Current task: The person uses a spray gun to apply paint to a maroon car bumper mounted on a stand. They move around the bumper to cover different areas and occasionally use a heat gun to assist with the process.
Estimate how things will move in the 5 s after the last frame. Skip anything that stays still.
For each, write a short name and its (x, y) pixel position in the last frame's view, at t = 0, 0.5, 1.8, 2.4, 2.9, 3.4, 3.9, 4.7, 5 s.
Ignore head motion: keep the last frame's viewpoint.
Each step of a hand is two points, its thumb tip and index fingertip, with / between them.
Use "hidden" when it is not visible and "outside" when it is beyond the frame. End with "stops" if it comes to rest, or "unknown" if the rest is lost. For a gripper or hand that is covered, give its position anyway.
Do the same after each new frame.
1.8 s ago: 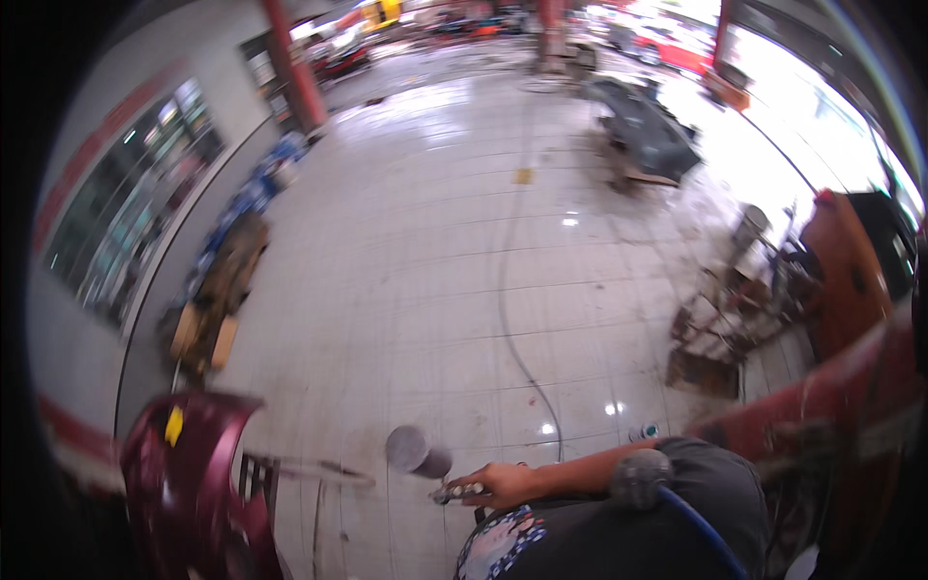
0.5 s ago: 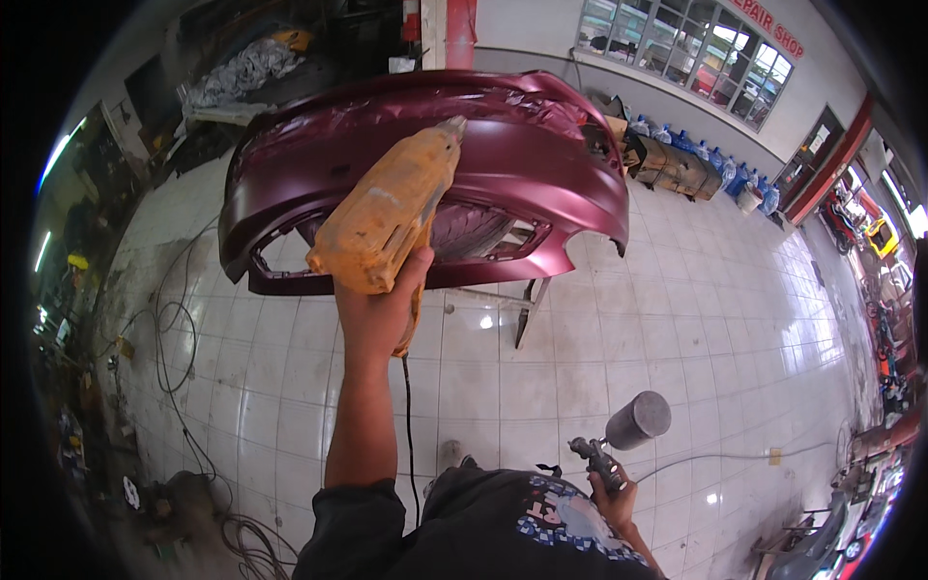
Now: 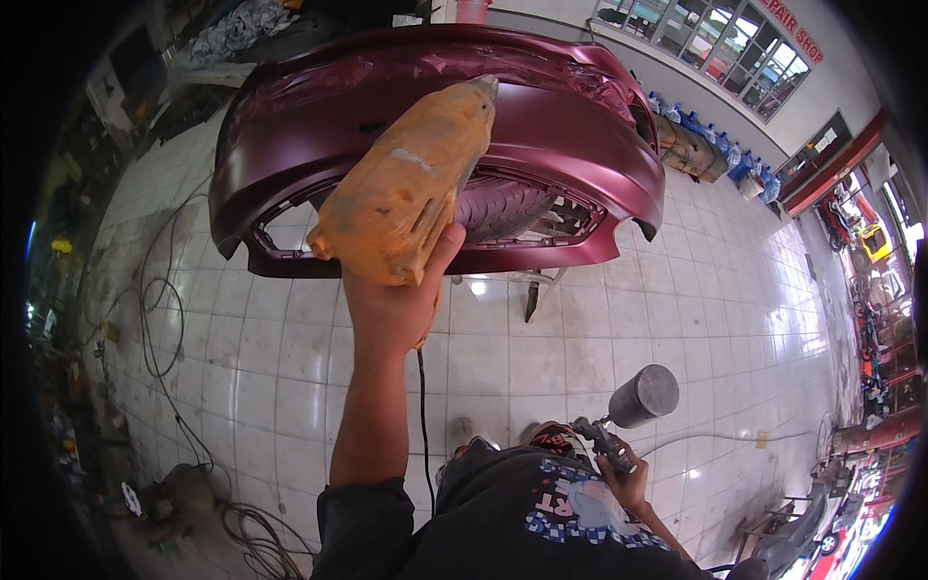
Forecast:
orange heat gun: (406, 186) (352, 143) (272, 167) (245, 177) (259, 166) (266, 158) (271, 145) (276, 144) (258, 139)
metal paint spray gun with cup: (615, 425) (581, 351) (513, 358) (493, 361) (486, 351) (477, 349) (478, 346) (479, 350) (467, 342)
left hand: (456, 231)/(423, 202) (389, 184)/(368, 169) (277, 203)/(276, 186) (262, 208)/(259, 199) (271, 200)/(271, 179) (277, 198)/(277, 177) (280, 185)/(284, 168) (270, 194)/(272, 183) (250, 185)/(255, 170)
right hand: (597, 459)/(607, 437) (574, 390)/(578, 364) (503, 396)/(508, 365) (480, 400)/(487, 372) (469, 390)/(479, 363) (459, 390)/(470, 361) (460, 388)/(473, 360) (458, 390)/(469, 363) (448, 386)/(458, 356)

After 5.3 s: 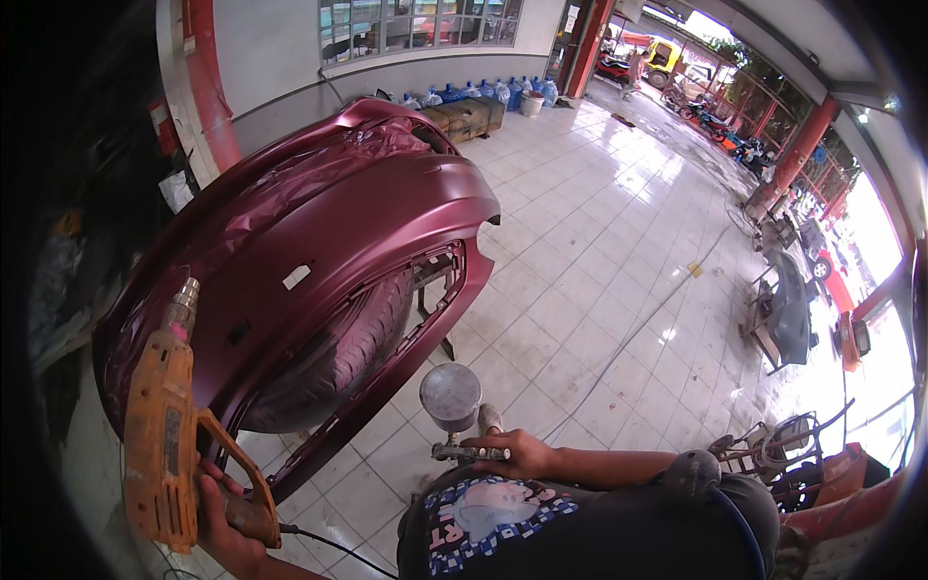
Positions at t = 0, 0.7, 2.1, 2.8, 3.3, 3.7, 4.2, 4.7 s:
orange heat gun: (164, 429) (181, 437) (184, 456) (172, 467) (160, 474) (157, 475) (170, 459) (221, 426)
metal paint spray gun with cup: (458, 431) (473, 424) (480, 425) (467, 420) (461, 424) (459, 427) (465, 425) (479, 414)
left hand: (200, 474)/(189, 453) (226, 461)/(206, 446) (230, 474)/(210, 460) (217, 483)/(197, 471) (203, 488)/(186, 480) (199, 491)/(184, 485) (219, 476)/(199, 464) (274, 448)/(231, 423)
right hand: (479, 471)/(462, 445) (490, 459)/(477, 435) (496, 461)/(485, 438) (489, 453)/(478, 432) (483, 456)/(470, 434) (478, 461)/(465, 439) (484, 458)/(472, 436) (497, 449)/(486, 429)

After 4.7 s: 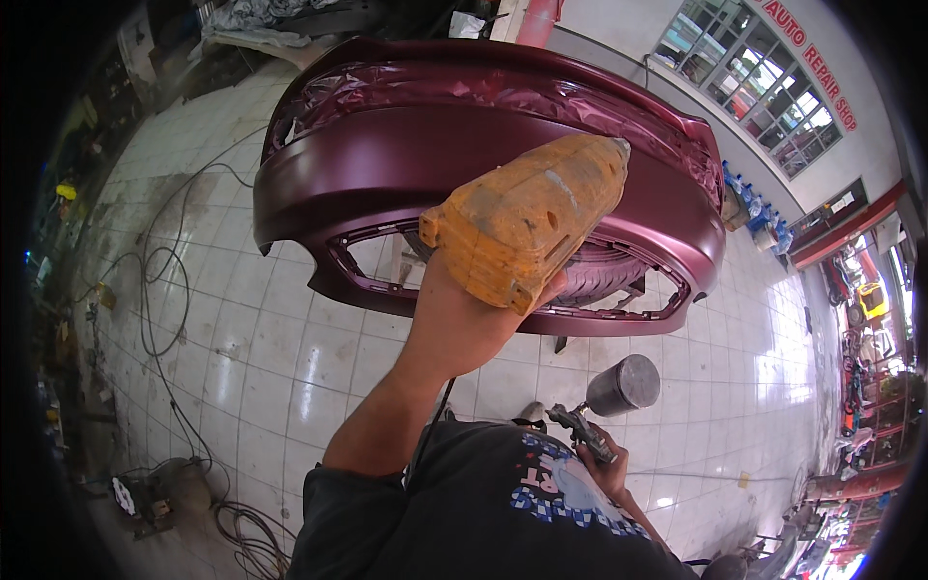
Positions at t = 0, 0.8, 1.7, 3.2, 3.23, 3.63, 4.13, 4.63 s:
orange heat gun: (531, 217) (340, 176) (271, 174) (301, 153) (302, 152) (327, 129) (438, 94) (494, 89)
metal paint spray gun with cup: (594, 412) (579, 407) (575, 403) (577, 414) (576, 415) (590, 407) (635, 391) (653, 385)
left hand: (559, 285)/(544, 226) (379, 228)/(354, 204) (312, 206)/(279, 191) (332, 197)/(310, 181) (332, 197)/(309, 181) (362, 169)/(334, 156) (473, 139)/(433, 127) (520, 139)/(481, 125)
right hand: (577, 447)/(585, 426) (566, 443)/(573, 422) (562, 438)/(570, 418) (561, 449)/(570, 426) (561, 450)/(571, 426) (574, 441)/(581, 421) (623, 425)/(628, 404) (645, 414)/(648, 395)

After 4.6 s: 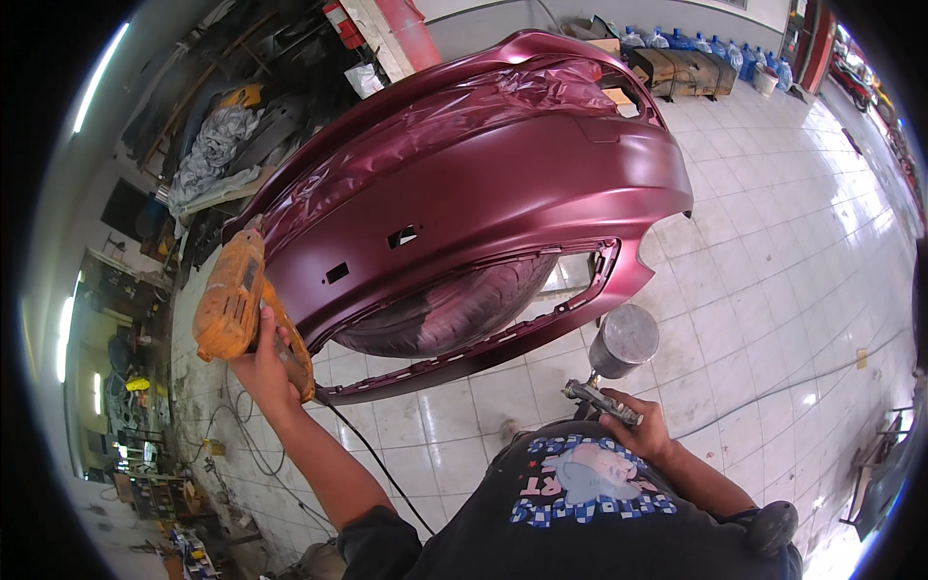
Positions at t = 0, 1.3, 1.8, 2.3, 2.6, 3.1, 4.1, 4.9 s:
orange heat gun: (232, 293) (302, 228) (363, 183) (400, 173) (409, 174) (406, 176) (394, 177) (339, 225)
metal paint spray gun with cup: (606, 380) (609, 386) (620, 386) (626, 387) (625, 388) (627, 387) (622, 386) (614, 388)
left hand: (265, 307)/(254, 305) (339, 261)/(314, 248) (407, 229)/(379, 209) (448, 223)/(415, 199) (454, 224)/(422, 201) (450, 227)/(419, 202) (440, 228)/(408, 202) (381, 263)/(359, 244)

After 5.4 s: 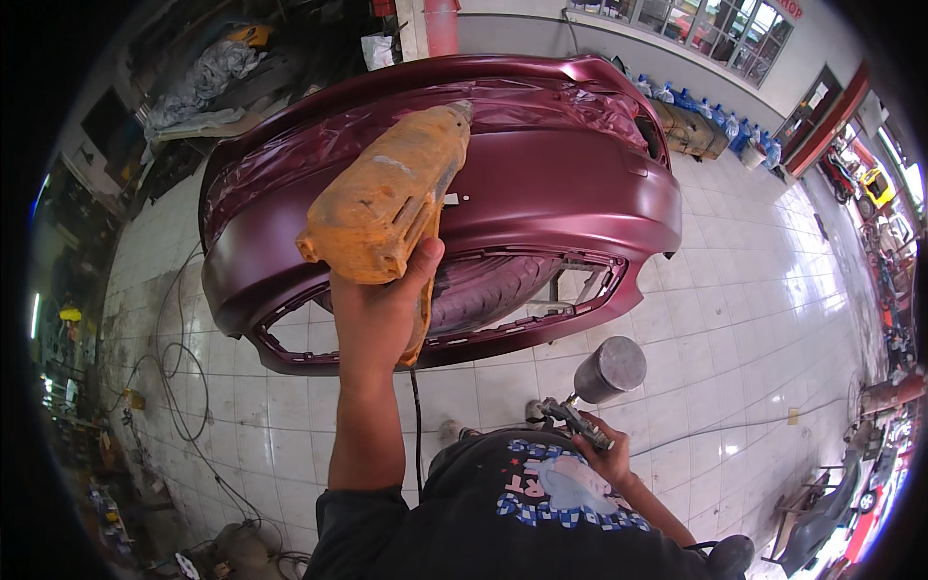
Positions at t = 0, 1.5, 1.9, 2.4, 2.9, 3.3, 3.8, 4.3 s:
orange heat gun: (389, 191) (232, 328) (412, 333) (614, 360) (668, 356) (621, 361) (597, 402) (519, 460)
metal paint spray gun with cup: (584, 402) (551, 444) (619, 462) (644, 462) (656, 461) (651, 459) (642, 454) (640, 458)
left hand: (430, 239)/(406, 220) (255, 393)/(260, 354) (434, 416)/(419, 360) (611, 442)/(592, 385) (661, 434)/(643, 381) (622, 436)/(601, 384) (601, 470)/(581, 425) (529, 499)/(519, 481)
right hand: (573, 438)/(580, 414) (539, 483)/(546, 459) (607, 494)/(613, 471) (635, 494)/(639, 473) (646, 493)/(649, 471) (642, 489)/(644, 467) (634, 487)/(635, 465) (627, 490)/(631, 468)

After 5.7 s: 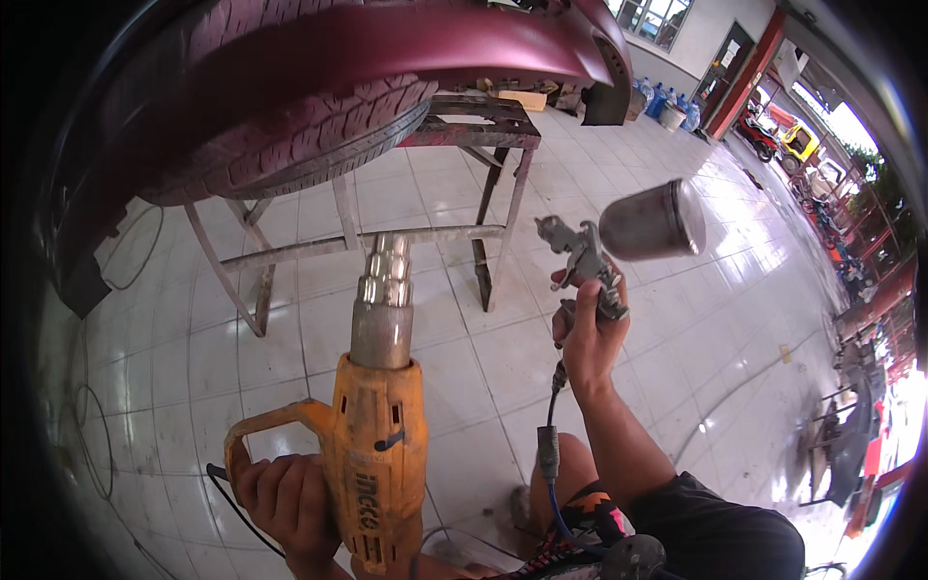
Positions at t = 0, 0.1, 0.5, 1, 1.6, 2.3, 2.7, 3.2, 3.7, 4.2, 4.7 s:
orange heat gun: (377, 435) (385, 429) (364, 464) (316, 504) (307, 520) (317, 501) (336, 495) (308, 482) (236, 541) (175, 566) (177, 562)
metal paint spray gun with cup: (600, 254) (588, 255) (566, 289) (442, 273) (407, 249) (531, 229) (645, 204) (616, 219) (287, 306) (114, 358) (168, 314)
left hand: (326, 475)/(312, 460) (343, 471)/(328, 457) (346, 513)/(318, 504) (332, 549)/(284, 538) (322, 562)/(278, 544) (317, 546)/(289, 530) (325, 537)/(305, 523) (289, 522)/(280, 508) outside/(248, 570) outside/(198, 579) outside/(208, 569)
right hand: (590, 276)/(591, 253) (580, 277)/(577, 255) (545, 317)/(551, 272) (396, 324)/(423, 266) (357, 300)/(383, 238) (475, 264)/(492, 221) (607, 213)/(615, 197) (579, 222)/(573, 227) (248, 357)/(271, 291) (115, 398)/(109, 354) (155, 367)/(163, 311)

